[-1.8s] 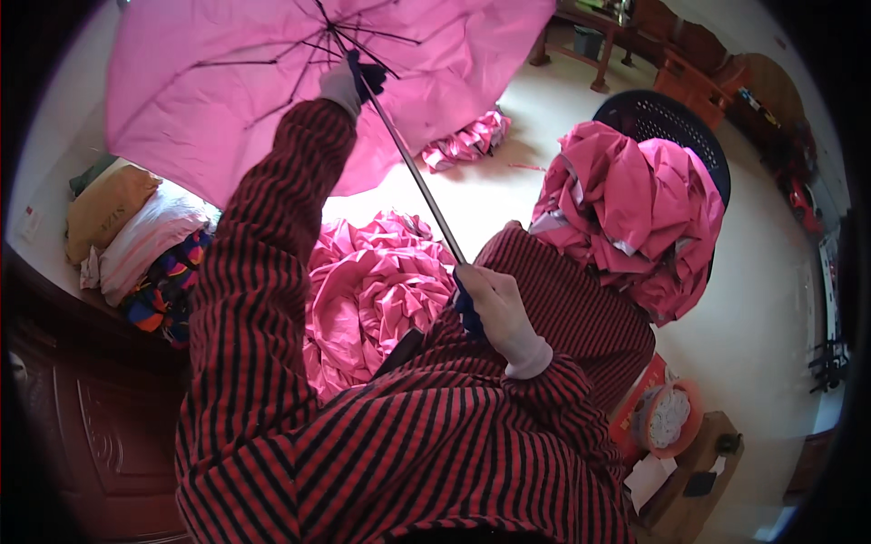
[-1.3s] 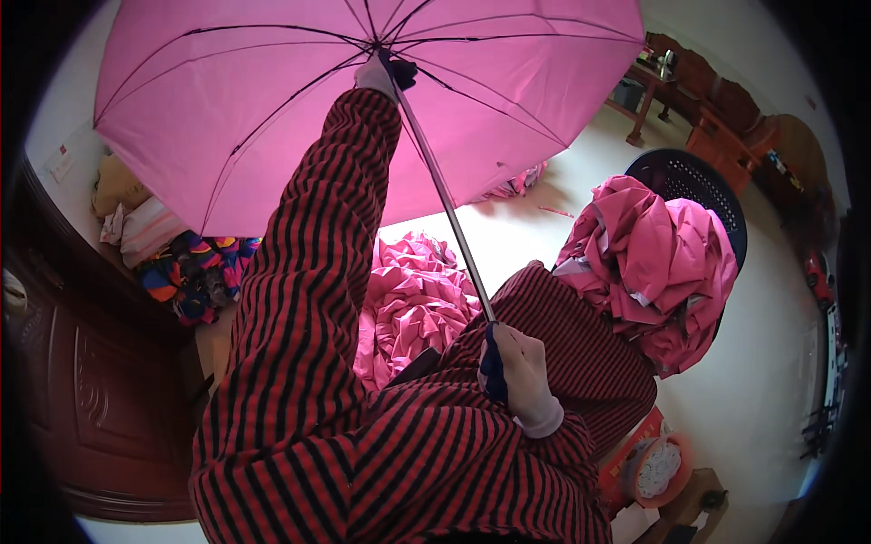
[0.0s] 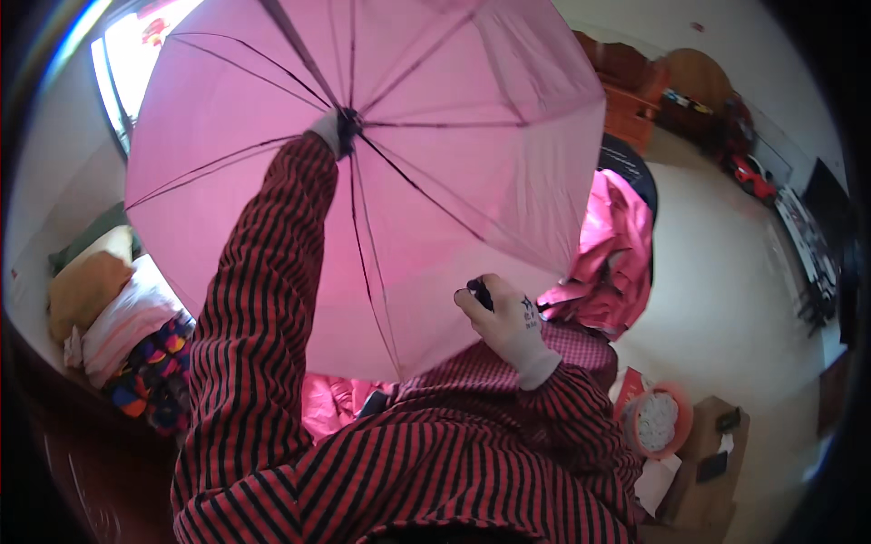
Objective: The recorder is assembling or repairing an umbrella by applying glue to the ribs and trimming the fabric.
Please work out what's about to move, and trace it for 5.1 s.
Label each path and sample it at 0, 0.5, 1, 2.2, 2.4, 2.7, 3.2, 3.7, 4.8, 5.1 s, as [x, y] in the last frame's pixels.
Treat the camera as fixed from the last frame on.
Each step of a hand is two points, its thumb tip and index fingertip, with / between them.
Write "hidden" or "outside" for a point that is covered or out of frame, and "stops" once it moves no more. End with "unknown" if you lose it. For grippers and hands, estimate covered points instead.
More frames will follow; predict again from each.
pink umbrella with silver lining: [351, 133] [481, 176] [490, 186] [482, 157] [485, 148] [493, 156] [501, 158] [500, 158] [498, 143] [497, 139]
left hand: [360, 125]/[361, 121] [491, 167]/[491, 180] [500, 171]/[499, 186] [491, 155]/[486, 161] [479, 146]/[477, 152] [492, 146]/[492, 147] [552, 246]/[561, 260] [564, 427]/[570, 411] [714, 234]/[713, 221] [740, 227]/[729, 216]
right hand: [463, 309]/[472, 296] [499, 297]/[521, 287] [536, 291]/[548, 281] [646, 331]/[648, 330] [701, 296]/[697, 296] [630, 381]/[627, 383] [596, 425]/[586, 427] [586, 434]/[587, 442] [748, 176]/[747, 190] [734, 166]/[743, 177]

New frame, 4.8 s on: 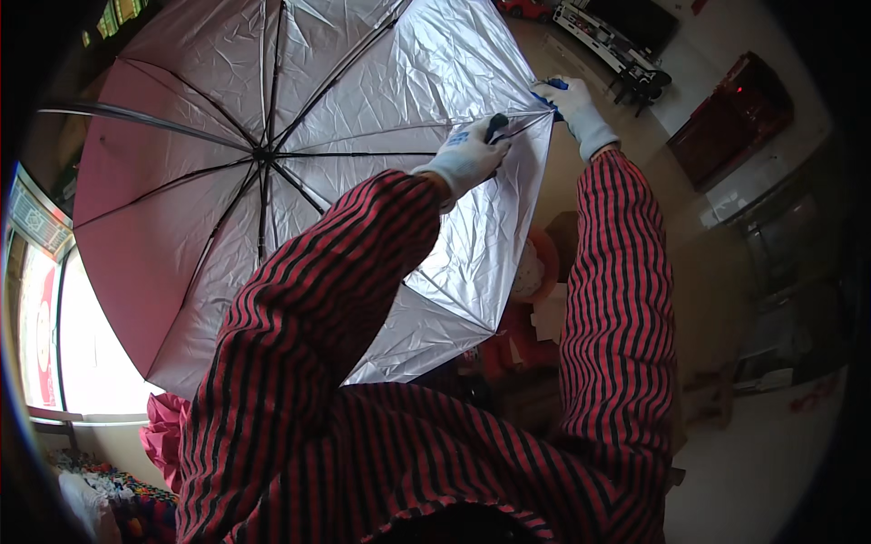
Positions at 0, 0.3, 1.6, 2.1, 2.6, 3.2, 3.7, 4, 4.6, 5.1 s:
pink umbrella with silver lining: [267, 156] [265, 155] [271, 175] [282, 167] [280, 200] [277, 196] [283, 207] [279, 205] [276, 190] [277, 191]
red tagging gun: hidden hidden hidden hidden hidden hidden hidden hidden [322, 247] [303, 256]
left hand: [505, 147]/[501, 130] [532, 134]/[517, 120] [273, 327]/[239, 301] [297, 330]/[283, 309] [289, 322]/[279, 303] [289, 319]/[275, 303] [282, 319]/[273, 308] [289, 311]/[276, 303] [279, 263]/[274, 260] [274, 265]/[267, 261]
right hand: [531, 77]/[531, 85] [515, 79]/[526, 82] [412, 157]/[410, 135] [421, 144]/[430, 131] [370, 263]/[373, 234] [527, 316]/[534, 314] [444, 292]/[456, 280] [523, 319]/[533, 313] [315, 239]/[316, 241] [289, 263]/[290, 266]

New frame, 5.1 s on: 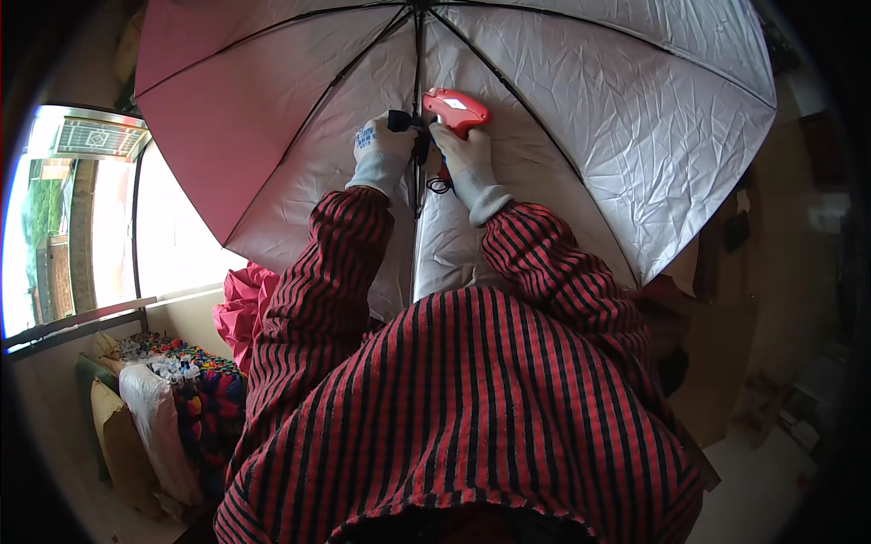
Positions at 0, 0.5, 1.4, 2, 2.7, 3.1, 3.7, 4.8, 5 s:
right hand: [434, 128]/[435, 132] [447, 137]/[439, 124] [435, 128]/[435, 135] [444, 153]/[438, 121] [440, 111]/[428, 115] [448, 117]/[433, 118] stops

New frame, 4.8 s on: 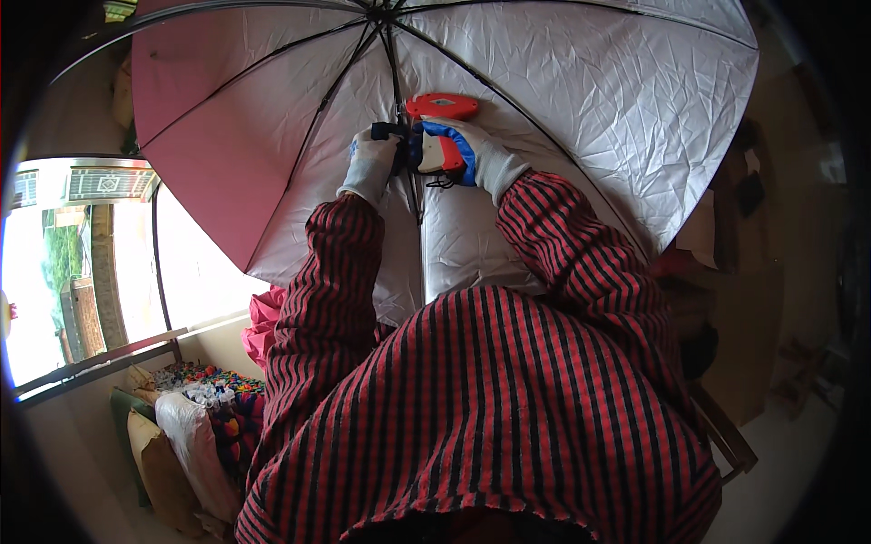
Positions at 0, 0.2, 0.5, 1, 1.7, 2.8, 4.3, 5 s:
pink umbrella with silver lining: [389, 52] [384, 54] [391, 51] [388, 51] [382, 55] [388, 59] [416, 126] [416, 125]
red tagging gun: [442, 124] [440, 126] [443, 123] [442, 124] [436, 120] [440, 128] [468, 208] [445, 234]
left hand: [398, 135]/[396, 133] [392, 135]/[392, 133] [394, 134]/[391, 133] [394, 133]/[392, 130] [393, 135]/[396, 131] [398, 124]/[395, 114] [404, 155]/[396, 164] [413, 177]/[404, 179]
right hand: [432, 120]/[417, 125] [427, 123]/[415, 125] [429, 123]/[419, 126] [429, 121]/[415, 126] [418, 118]/[409, 126] [438, 162]/[423, 130] [454, 208]/[448, 215] [430, 261]/[435, 235]

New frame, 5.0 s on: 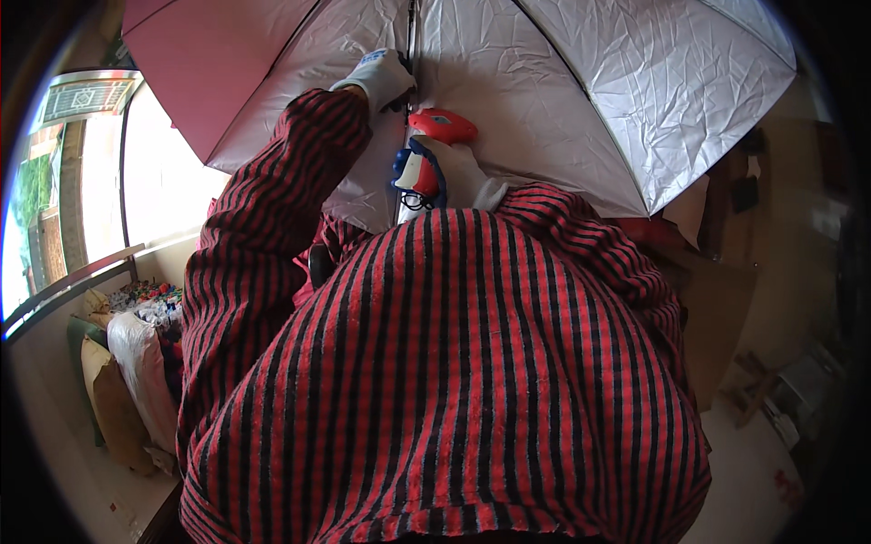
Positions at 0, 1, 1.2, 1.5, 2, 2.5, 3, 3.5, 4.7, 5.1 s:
pink umbrella with silver lining: [429, 30] [428, 16] outside outside outside outside outside outside [431, 19] [430, 22]
red tagging gun: [437, 140] [445, 131] [447, 130] [480, 35] [462, 19] [457, 25] [462, 30] [456, 32] [449, 122] [438, 136]
left hand: [413, 79]/[401, 81] [419, 80]/[404, 85] [413, 72]/[404, 75] [305, 18]/[298, 6] [424, 25]/[411, 8] [413, 21]/[406, 21] [412, 20]/[402, 24] [409, 22]/[395, 20] [415, 71]/[403, 72] [413, 80]/[402, 77]
right hand: [416, 165]/[425, 140] [443, 127]/[423, 135] [436, 127]/[421, 137] [464, 34]/[456, 41] [442, 18]/[442, 24] [438, 27]/[435, 32] [444, 52]/[445, 26] [430, 59]/[435, 24] [432, 115]/[428, 116] [415, 134]/[414, 133]

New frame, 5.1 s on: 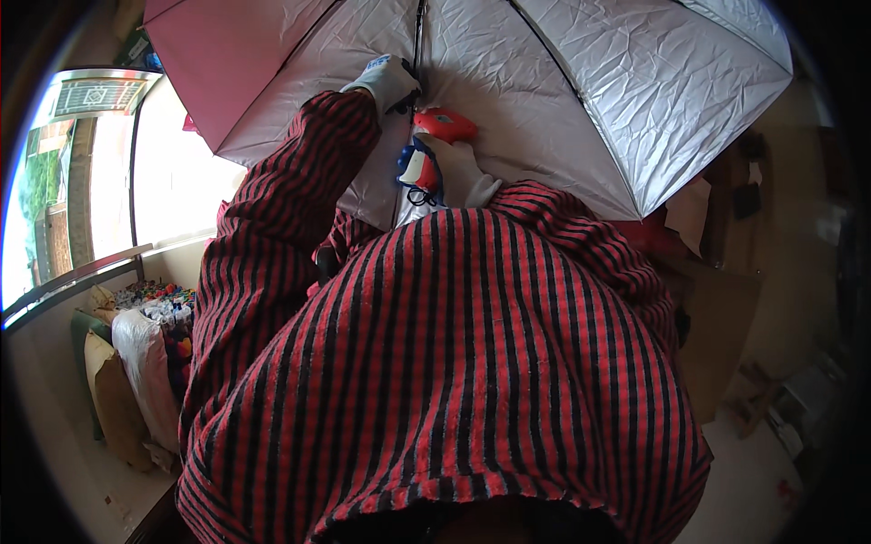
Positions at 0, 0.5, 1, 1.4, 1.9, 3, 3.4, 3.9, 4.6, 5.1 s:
pink umbrella with silver lining: [433, 30] [439, 27] [436, 13] outside outside outside outside outside [443, 30] [448, 27]
red tagging gun: [440, 139] [445, 136] [445, 133] [482, 39] [477, 27] [480, 33] [481, 37] [473, 31] [455, 134] [449, 143]
left hand: [417, 86]/[406, 84] [413, 88]/[406, 81] [415, 92]/[415, 90] [313, 33]/[305, 25] [433, 25]/[424, 15] [429, 20]/[424, 23] [427, 25]/[422, 24] [435, 24]/[428, 25] [424, 57]/[412, 61] [427, 80]/[416, 78]
right hand: [418, 137]/[416, 137] [421, 161]/[418, 136] [429, 130]/[419, 135] [452, 40]/[452, 39] [452, 27]/[452, 26] [462, 35]/[457, 22] [468, 30]/[459, 29] [457, 22]/[444, 27] [436, 158]/[434, 137] [430, 173]/[426, 143]

